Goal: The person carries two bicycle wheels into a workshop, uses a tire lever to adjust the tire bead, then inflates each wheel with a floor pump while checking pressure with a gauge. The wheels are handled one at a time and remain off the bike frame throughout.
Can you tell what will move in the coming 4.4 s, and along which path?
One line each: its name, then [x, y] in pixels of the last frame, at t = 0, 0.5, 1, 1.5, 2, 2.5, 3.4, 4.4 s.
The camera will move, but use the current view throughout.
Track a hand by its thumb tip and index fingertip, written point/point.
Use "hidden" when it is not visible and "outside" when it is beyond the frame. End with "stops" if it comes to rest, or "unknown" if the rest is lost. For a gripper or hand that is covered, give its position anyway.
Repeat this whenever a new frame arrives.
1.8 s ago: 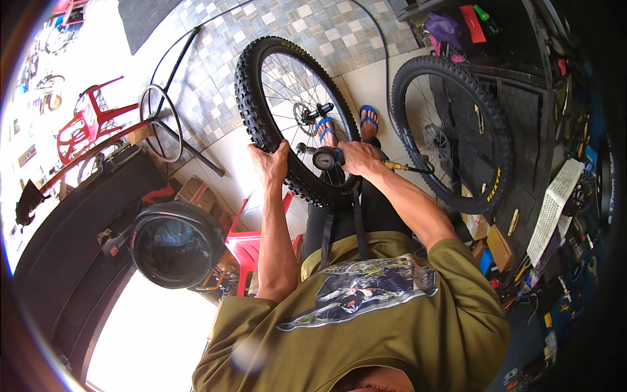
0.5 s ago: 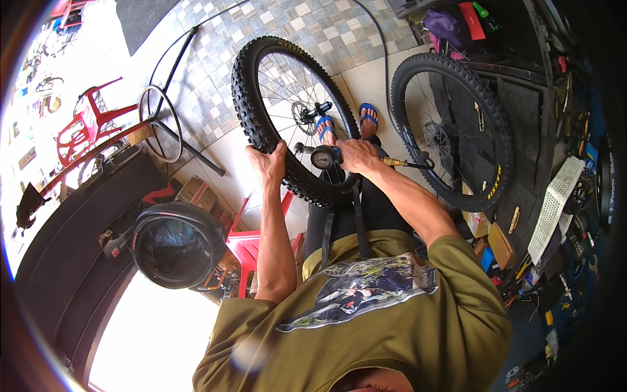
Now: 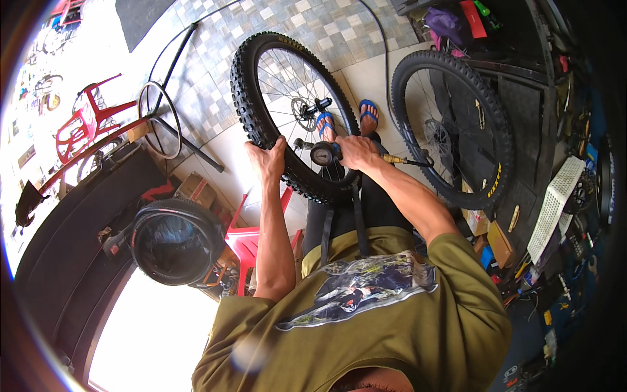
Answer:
left hand: [281, 138]/[260, 145] [280, 138]/[258, 145] [280, 138]/[259, 146] [264, 144]/[270, 139] [255, 156]/[287, 137] stops

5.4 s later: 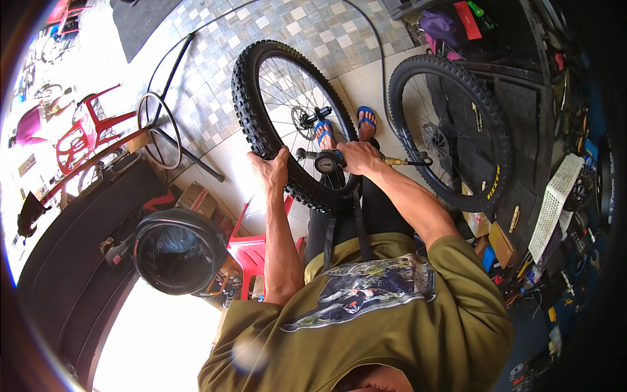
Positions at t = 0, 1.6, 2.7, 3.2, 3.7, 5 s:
bicycle wheel with knobby black tire: [300, 123] hidden [299, 124] [290, 136] [309, 140] [304, 139]
tire inflator with pressure gauge and hose: [327, 162] [326, 161] [326, 153] [412, 136] [402, 127] [386, 131]
right hand: [344, 165]/[345, 153] [342, 166]/[340, 151] [343, 156]/[344, 140] [409, 148]/[418, 144] [391, 138]/[404, 134] [380, 146]/[388, 132]

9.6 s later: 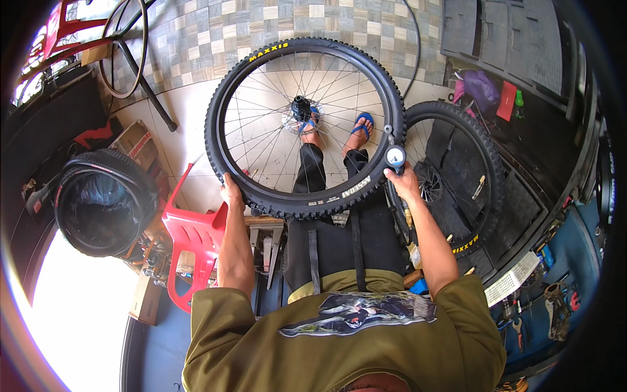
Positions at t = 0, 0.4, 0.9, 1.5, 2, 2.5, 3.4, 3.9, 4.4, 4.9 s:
bicycle wheel with knobby black tire: [304, 121] [304, 120] [302, 121] [266, 91] [240, 99] [268, 133] [282, 134] stops
tire inflator with pressure gauge and hose: [395, 158] [395, 157] [394, 157] [395, 158] [412, 140] [417, 128] [393, 188] stops
left hand: [224, 171]/[231, 178] [224, 171]/[231, 178] [223, 172]/[230, 176] [221, 108]/[207, 109] [289, 141]/[275, 118] [317, 174]/[315, 161] [323, 206]/[321, 184] [325, 209]/[320, 184] [327, 207]/[321, 182] [329, 207]/[322, 181]
right hand: [384, 170]/[394, 160] [385, 169]/[394, 160] [383, 169]/[392, 159] [390, 174]/[399, 162] [411, 160]/[418, 147] [417, 153]/[422, 135] [395, 205]/[402, 189] stops

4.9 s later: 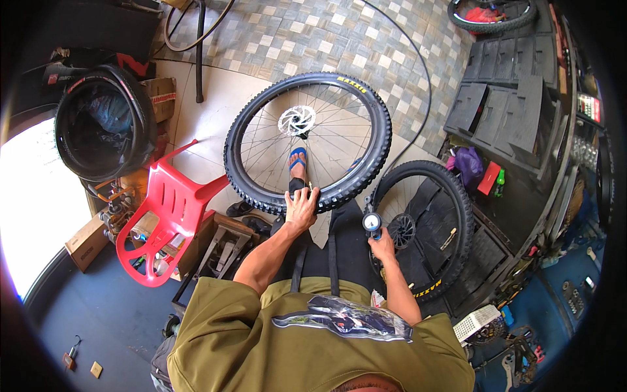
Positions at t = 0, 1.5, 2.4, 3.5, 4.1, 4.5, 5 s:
bicycle wheel with knobby black tire: [303, 137] [323, 143] [311, 140] [309, 138] [317, 124] stops
tire inflator with pressure gauge and hose: [371, 222] [389, 212] [366, 208] [369, 209] [330, 170] [321, 166] [319, 166]
left hand: [313, 217]/[316, 189] [252, 178]/[261, 184] [237, 166]/[246, 172] [235, 156]/[241, 164] [294, 144]/[261, 136] [286, 141]/[267, 136] [293, 144]/[275, 137]
right hand: [370, 238]/[379, 228] [382, 226]/[389, 218] [367, 222]/[375, 212] [370, 224]/[377, 214] [343, 186]/[348, 172] [326, 178]/[338, 170] [325, 179]/[336, 170]

